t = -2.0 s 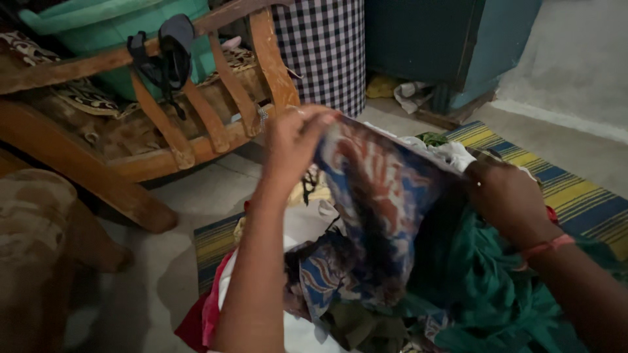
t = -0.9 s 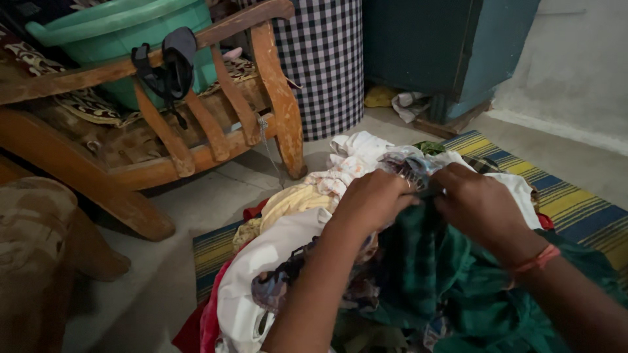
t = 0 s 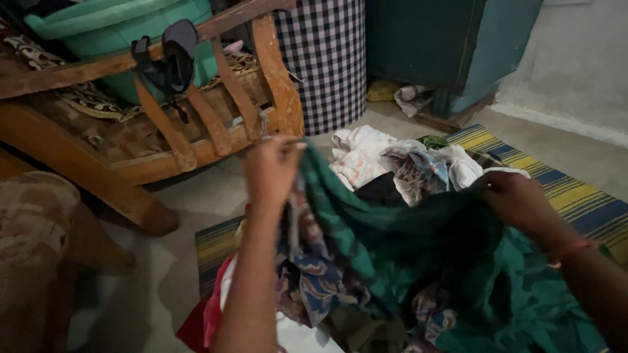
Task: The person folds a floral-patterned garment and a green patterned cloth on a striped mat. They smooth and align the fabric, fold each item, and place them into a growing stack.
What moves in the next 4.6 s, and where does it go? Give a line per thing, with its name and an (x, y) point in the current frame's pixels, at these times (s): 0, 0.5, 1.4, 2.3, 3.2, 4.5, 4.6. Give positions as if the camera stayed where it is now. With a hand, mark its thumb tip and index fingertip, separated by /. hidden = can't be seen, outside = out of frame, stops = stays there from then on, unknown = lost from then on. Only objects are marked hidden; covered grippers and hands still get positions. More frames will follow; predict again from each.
green cloth with floral-patterned ends: (422, 250) (436, 255) (427, 230) (437, 263) (399, 214) (431, 245) (429, 239)
left hand: (301, 148)/(297, 145) (431, 202)/(431, 175) (300, 143)/(300, 148) (426, 195)/(424, 181) (277, 117)/(273, 115) (426, 189)/(419, 179) (420, 184)/(418, 169)
right hand: (481, 191)/(477, 188) (444, 188)/(442, 176) (526, 186)/(525, 176) (443, 191)/(435, 177) (512, 192)/(514, 180) (446, 187)/(437, 172) (451, 184)/(442, 171)

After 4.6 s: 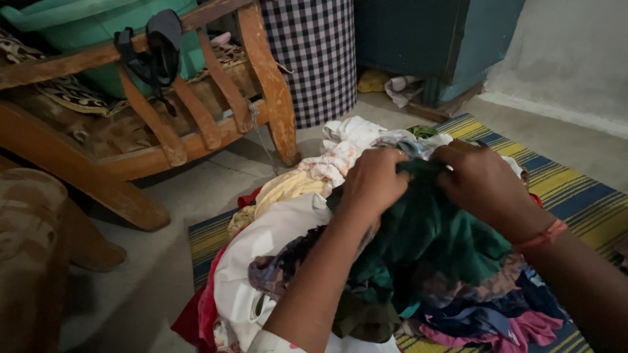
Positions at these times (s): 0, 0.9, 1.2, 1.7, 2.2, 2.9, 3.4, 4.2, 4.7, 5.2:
green cloth with floral-patterned ends: (420, 230) (348, 194) (360, 191) (343, 215) (338, 230) (351, 234) (355, 241) (372, 244) (374, 236) (369, 246)
left hand: (411, 175)/(409, 161) (235, 98)/(230, 84) (233, 108)/(230, 100) (239, 119)/(235, 112) (278, 147)/(275, 144) (320, 163)/(317, 153) (316, 160)/(316, 152) (372, 160)/(375, 152) (366, 145)/(375, 136) (354, 172)/(358, 166)
right hand: (442, 175)/(433, 163) (482, 195)/(493, 195) (523, 152)/(523, 134) (497, 207)/(501, 210) (426, 249)/(409, 234) (418, 246)/(405, 232) (427, 240)/(419, 233) (399, 207)/(394, 164) (407, 211)/(403, 180) (403, 241)/(398, 239)

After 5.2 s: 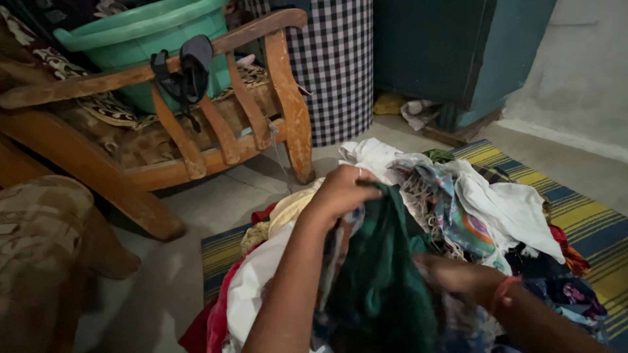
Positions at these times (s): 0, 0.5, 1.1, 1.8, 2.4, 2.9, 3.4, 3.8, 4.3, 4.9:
green cloth with floral-patterned ends: (388, 270) (402, 263) (412, 272) (451, 257) (536, 243) (496, 259) (470, 273) (433, 300) (439, 304) (435, 283)
left hand: (376, 195)/(379, 189) (385, 192)/(385, 186) (410, 213)/(395, 170) (436, 281)/(433, 258) (551, 289)/(530, 283) (464, 270)/(458, 256) (416, 237)/(416, 230) (369, 246)/(347, 230) (377, 212)/(364, 221) (364, 208)/(365, 212)
right hand: (421, 266)/(416, 263) (453, 226)/(440, 218) (438, 225)/(437, 230) (482, 175)/(472, 181) (535, 171)/(527, 180) (523, 181)/(514, 186) (490, 168)/(488, 177) (443, 196)/(457, 196) (455, 205)/(447, 213) (437, 200)/(442, 217)

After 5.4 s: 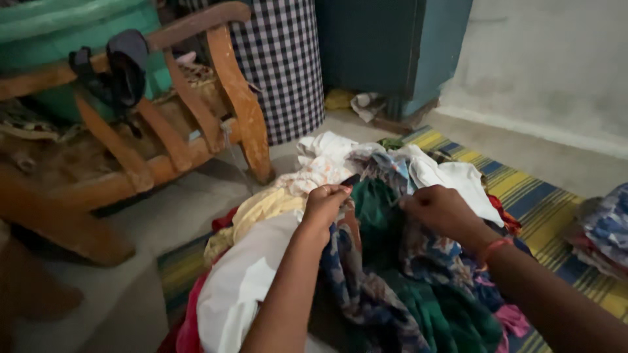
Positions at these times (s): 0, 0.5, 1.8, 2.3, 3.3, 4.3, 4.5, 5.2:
green cloth with floral-patterned ends: (397, 275) (422, 287) (401, 322) (404, 310) (410, 301) (417, 319) (416, 314) (417, 320)
left hand: (347, 191)/(349, 192) (373, 201)/(377, 201) (357, 276)/(366, 265) (359, 252)/(355, 244) (364, 225)/(359, 221) (388, 247)/(395, 248) (387, 247)/(394, 247) (381, 243)/(391, 248)
right hand: (403, 204)/(416, 215) (448, 192)/(448, 202) (390, 287)/(382, 281) (440, 282)/(445, 270) (465, 270)/(447, 273) (425, 258)/(412, 257) (416, 261)/(410, 256) (403, 283)/(416, 277)

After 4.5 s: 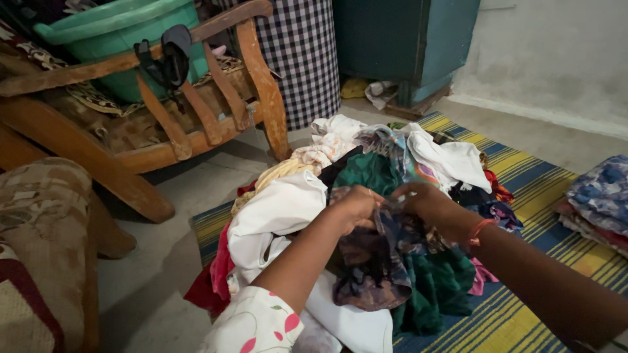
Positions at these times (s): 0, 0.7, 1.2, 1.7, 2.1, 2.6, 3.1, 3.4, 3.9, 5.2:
green cloth with floral-patterned ends: (400, 253) (401, 257) (399, 259) (399, 259) (400, 257) (401, 258) (399, 260) (398, 257) (400, 250) (410, 211)
left hand: (379, 202)/(386, 203) (376, 201)/(384, 206) (380, 197)/(385, 202) (384, 227)/(381, 223) (391, 213)/(386, 210) (393, 201)/(383, 202) (402, 204)/(392, 204) (397, 217)/(387, 205) (399, 198)/(399, 191) (358, 194)/(339, 186)
right hand: (400, 207)/(396, 205) (386, 220)/(399, 219) (390, 227)/(399, 212) (408, 212)/(410, 211) (397, 222)/(399, 220) (403, 210)/(398, 208) (402, 216)/(401, 205) (417, 201)/(410, 197) (415, 186)/(405, 186) (502, 105)/(487, 102)

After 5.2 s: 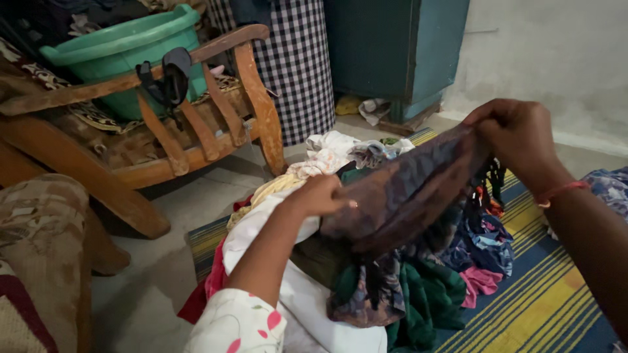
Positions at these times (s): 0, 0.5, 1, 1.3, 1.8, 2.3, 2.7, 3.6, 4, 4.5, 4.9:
green cloth with floral-patterned ends: (402, 226) (391, 214) (402, 237) (391, 229) (345, 164) (377, 254) (387, 218) (395, 256) (385, 253) stops
left hand: (353, 209)/(334, 202) (338, 161)/(323, 159) (348, 258)/(337, 243) (309, 212)/(306, 211) (215, 56)/(204, 65) (310, 201)/(306, 198) (291, 150)/(281, 154) (306, 207)/(299, 208) (310, 195)/(304, 197) (312, 213)/(309, 211) (312, 198)/(307, 201)
right hand: (484, 124)/(470, 122) (486, 104)/(473, 104) (475, 107)/(462, 110) (470, 111)/(461, 110) (469, 76)/(460, 75) (473, 138)/(476, 132) (502, 83)/(491, 68) (479, 142)/(478, 139) (469, 156)/(472, 156) (478, 154)/(475, 151) (476, 155)/(474, 152)

